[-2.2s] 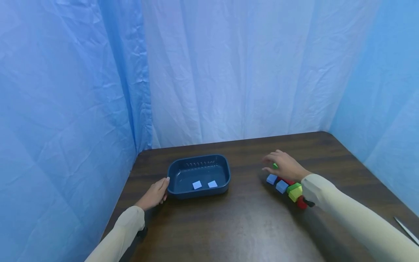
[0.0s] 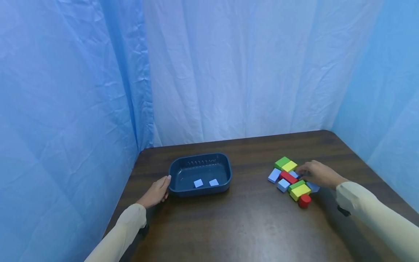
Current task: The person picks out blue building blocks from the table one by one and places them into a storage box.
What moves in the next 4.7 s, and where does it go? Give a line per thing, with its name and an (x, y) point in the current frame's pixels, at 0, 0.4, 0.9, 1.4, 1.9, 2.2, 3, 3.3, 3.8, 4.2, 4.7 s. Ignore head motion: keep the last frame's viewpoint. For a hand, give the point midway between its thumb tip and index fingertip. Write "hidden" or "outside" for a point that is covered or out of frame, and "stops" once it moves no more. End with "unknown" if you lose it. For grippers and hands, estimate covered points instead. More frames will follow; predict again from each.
small light blue block: (294, 175) (294, 175) (293, 175) (294, 175) (298, 172) (299, 170) (295, 165) (293, 163) (286, 162) (281, 160) (273, 160)
right hand: (295, 177) (293, 177) (290, 178) (290, 177) (294, 175) (294, 172) (293, 167) (291, 166) (284, 165) (279, 164) (272, 163)

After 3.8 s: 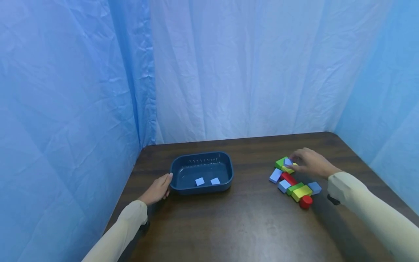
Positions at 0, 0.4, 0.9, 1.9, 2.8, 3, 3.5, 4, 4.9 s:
small light blue block: (288, 162) (283, 161) (275, 160) (262, 160) (247, 161) (243, 161) (236, 161) (228, 164) (212, 171)
right hand: (286, 165) (281, 164) (273, 163) (261, 162) (246, 162) (242, 162) (235, 163) (227, 165) (210, 172)

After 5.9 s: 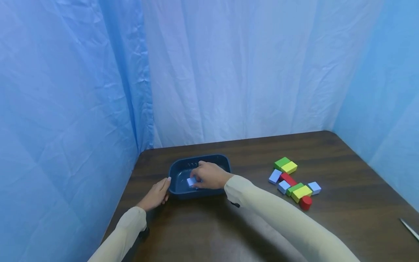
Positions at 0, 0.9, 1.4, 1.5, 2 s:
small light blue block: (192, 182) (185, 186) (186, 189) stops
right hand: (190, 182) (183, 186) (186, 182) (189, 180) (202, 171)

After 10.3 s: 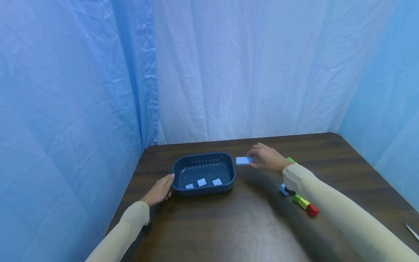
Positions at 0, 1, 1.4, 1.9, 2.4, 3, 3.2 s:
long light blue block: (244, 161) (227, 164) (221, 167) (217, 170) (215, 172) stops
right hand: (246, 161) (229, 165) (222, 168) (217, 170) (215, 171) (217, 168) (221, 167)

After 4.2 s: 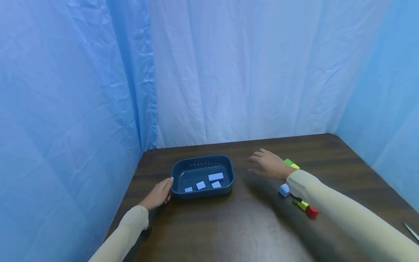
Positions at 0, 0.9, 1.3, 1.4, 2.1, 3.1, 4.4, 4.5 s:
square light blue block: hidden hidden (317, 191) (317, 191) (317, 191) (317, 190) (314, 180) (313, 179)
right hand: (246, 166) (267, 170) (277, 173) (281, 174) (298, 177) (315, 190) (312, 182) (312, 181)

